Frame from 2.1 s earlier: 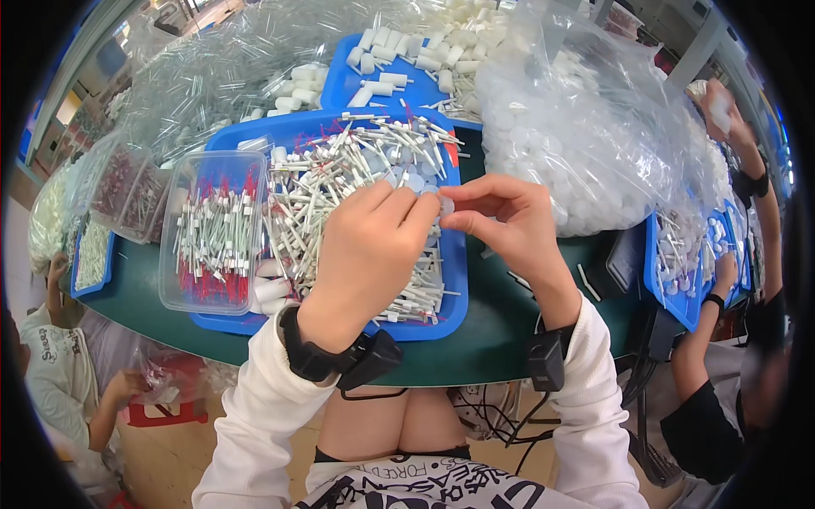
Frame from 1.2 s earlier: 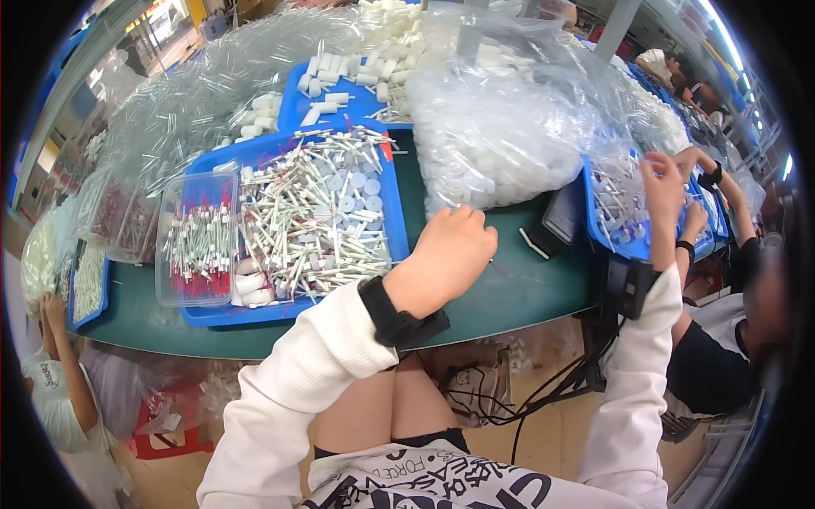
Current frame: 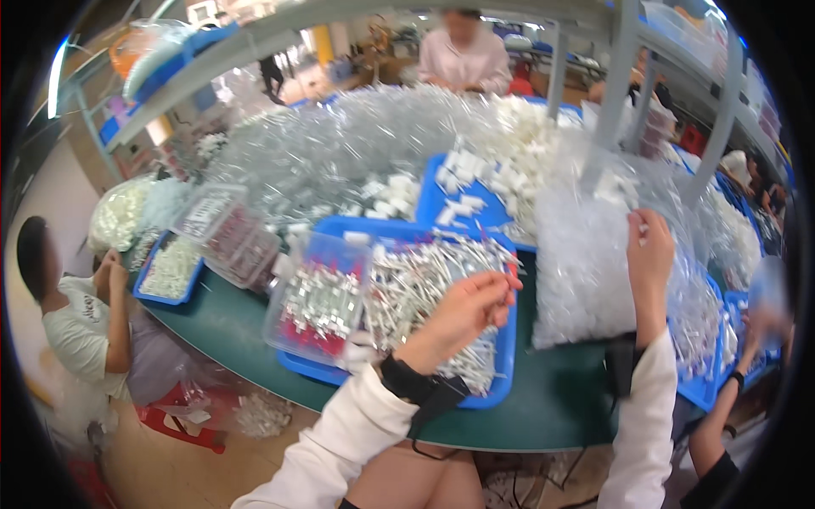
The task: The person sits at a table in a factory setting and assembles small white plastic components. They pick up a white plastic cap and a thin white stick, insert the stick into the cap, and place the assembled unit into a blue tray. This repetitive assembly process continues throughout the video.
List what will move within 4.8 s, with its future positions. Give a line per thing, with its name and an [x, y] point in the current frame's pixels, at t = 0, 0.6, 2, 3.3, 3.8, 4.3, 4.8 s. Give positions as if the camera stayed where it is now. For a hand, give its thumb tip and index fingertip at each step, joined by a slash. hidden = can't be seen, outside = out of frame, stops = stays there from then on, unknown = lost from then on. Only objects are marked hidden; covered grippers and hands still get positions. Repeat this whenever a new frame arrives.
left hand: [505, 280]/[518, 286] [500, 283]/[505, 285] [500, 306]/[502, 301] [494, 310]/[498, 303] [483, 302]/[488, 295] [486, 313]/[492, 301] [484, 313]/[495, 302]
right hand: [635, 219]/[636, 215] [542, 270]/[542, 265] [516, 315]/[514, 285] [513, 320]/[511, 294] [512, 307]/[511, 286] [509, 314]/[508, 293] [512, 315]/[510, 294]

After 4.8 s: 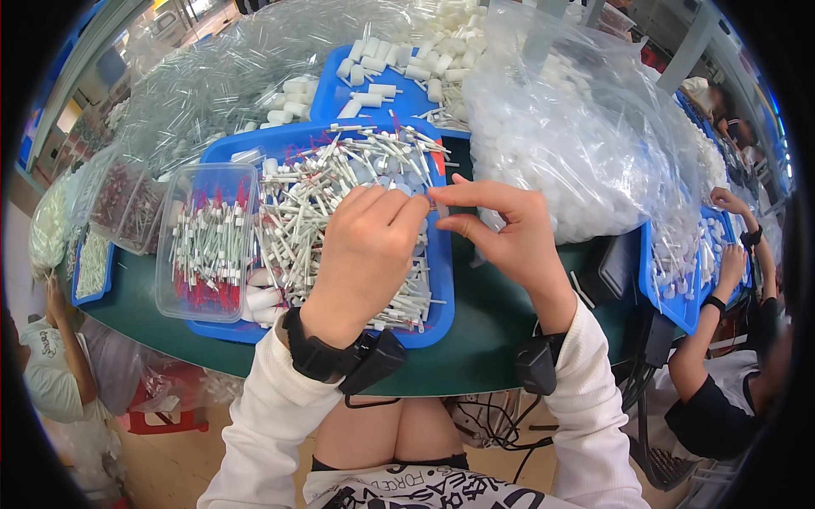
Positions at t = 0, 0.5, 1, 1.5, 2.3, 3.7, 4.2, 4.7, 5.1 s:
thin white stick with wires: hidden hidden hidden hidden hidden [370, 185] [440, 193] stops
left hand: [408, 222]/[420, 205] [410, 215]/[425, 197] [411, 238]/[414, 223] [404, 238]/[408, 230] [354, 196]/[349, 179] [360, 184]/[360, 180] [426, 204]/[430, 209] [418, 197]/[437, 209] [432, 200]/[440, 196]
right hand: [447, 220]/[440, 193] [448, 220]/[438, 187] [714, 210]/[718, 209] [604, 101]/[600, 89] [587, 109]/[587, 98] [457, 199]/[458, 164] [464, 201]/[456, 166] [456, 204]/[445, 179] [463, 193]/[459, 161]

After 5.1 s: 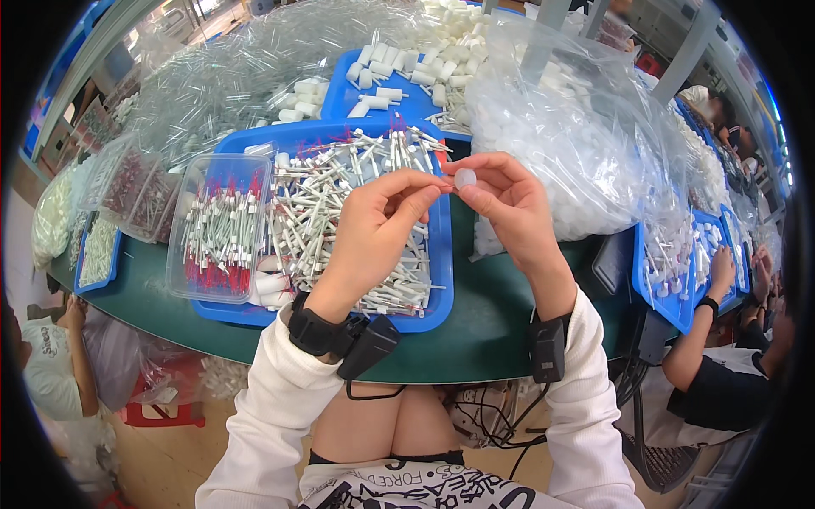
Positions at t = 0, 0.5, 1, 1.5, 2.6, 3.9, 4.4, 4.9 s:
round translucent white cap: [465, 179] [454, 189] [450, 191] [449, 197] [443, 202] hidden hidden hidden
thin white stick with wires: [442, 188] [431, 191] [421, 195] hidden [434, 206] hidden hidden hidden
left hand: [434, 194]/[442, 192] [433, 197]/[437, 188] [428, 196]/[433, 187] [435, 208]/[436, 203] [418, 220]/[428, 206] [383, 145]/[374, 139] [414, 183]/[425, 163] [409, 167]/[433, 189]
right hand: [464, 189]/[460, 160] [453, 202]/[449, 173] [449, 206]/[446, 175] [448, 212]/[448, 179] [441, 217]/[443, 194] [719, 199]/[724, 200] [576, 142]/[575, 137] [471, 170]/[467, 138]

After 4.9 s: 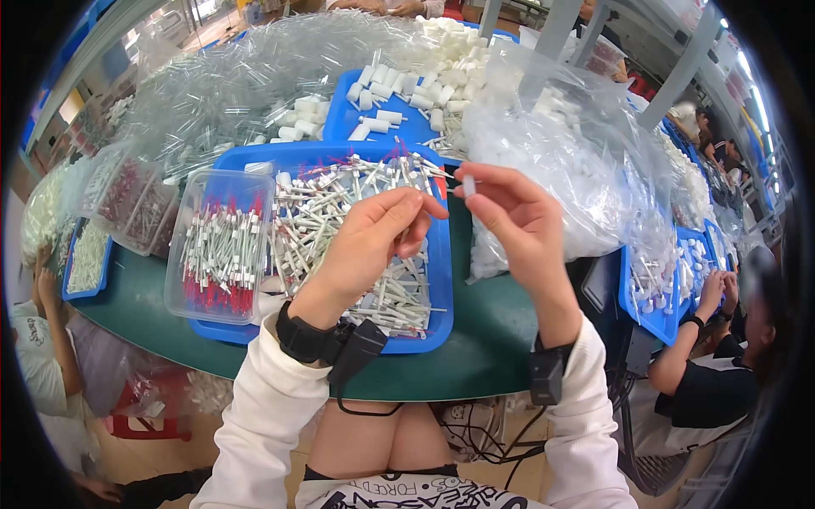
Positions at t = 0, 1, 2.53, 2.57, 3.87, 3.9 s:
round translucent white cap: [469, 186] [474, 208] [450, 228] [450, 228] [456, 221] [427, 214]
thin white stick with wires: hidden hidden [438, 219] [438, 219] [443, 225] [414, 218]
left hand: [417, 196]/[438, 217] [448, 236]/[451, 228] [422, 246]/[444, 215] [421, 245]/[443, 210] [408, 223]/[412, 219] [402, 221]/[406, 217]
right hand: [476, 200]/[473, 170] [483, 215]/[468, 193] [451, 240]/[453, 211] [452, 239]/[454, 210] [433, 233]/[432, 207] [429, 232]/[428, 205]

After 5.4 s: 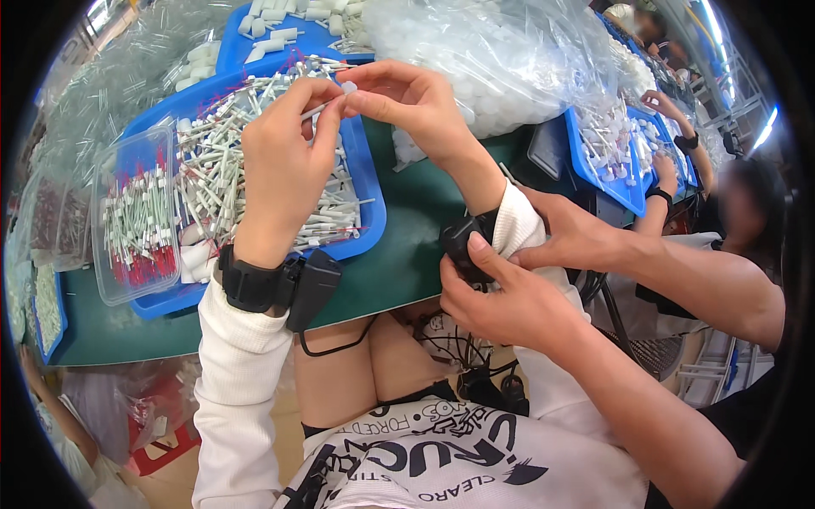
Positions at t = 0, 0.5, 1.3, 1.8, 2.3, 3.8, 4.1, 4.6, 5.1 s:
thin white stick with wires: hidden hidden hidden hidden hidden [303, 144] [302, 114] [284, 93] [305, 114]
left hand: [335, 101]/[337, 97] [340, 103]/[339, 101] [333, 101]/[331, 97] [337, 101]/[335, 95] [335, 114]/[332, 104] [303, 149]/[297, 141] [310, 122]/[303, 120] [298, 92]/[305, 80] [298, 89]/[336, 106]
right hand: [357, 98]/[341, 79] [440, 35]/[427, 44] [440, 35]/[429, 41] [363, 71]/[366, 57] [368, 113]/[355, 84] outside [634, 108]/[642, 111] [503, 23]/[507, 16] [502, 24]/[504, 19]

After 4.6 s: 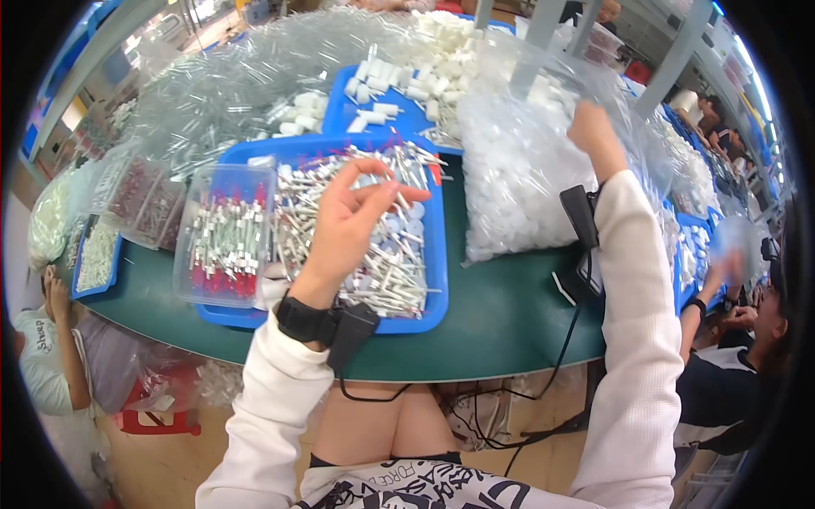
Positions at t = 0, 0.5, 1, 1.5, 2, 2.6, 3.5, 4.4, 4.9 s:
round translucent white cap: hidden hidden [424, 187] [415, 203] [419, 209] [420, 210] [422, 210] hidden hidden
thin white stick with wires: [379, 181] [394, 202] hidden hidden hidden [408, 211] [411, 210] hidden hidden
left hand: [392, 184]/[398, 173] [392, 181]/[420, 200] [384, 191]/[386, 186] [400, 212]/[400, 207] [400, 218]/[402, 208] [395, 218]/[395, 213] [394, 218]/[403, 207] [397, 236]/[385, 238] [392, 192]/[406, 207]
right hand: [572, 128]/[577, 121] [572, 130]/[574, 124] [427, 197]/[426, 171] [416, 219]/[413, 188] [422, 221]/[419, 195] [421, 226]/[422, 203] [423, 221]/[419, 202] [689, 203]/[706, 212] [539, 140]/[544, 135]

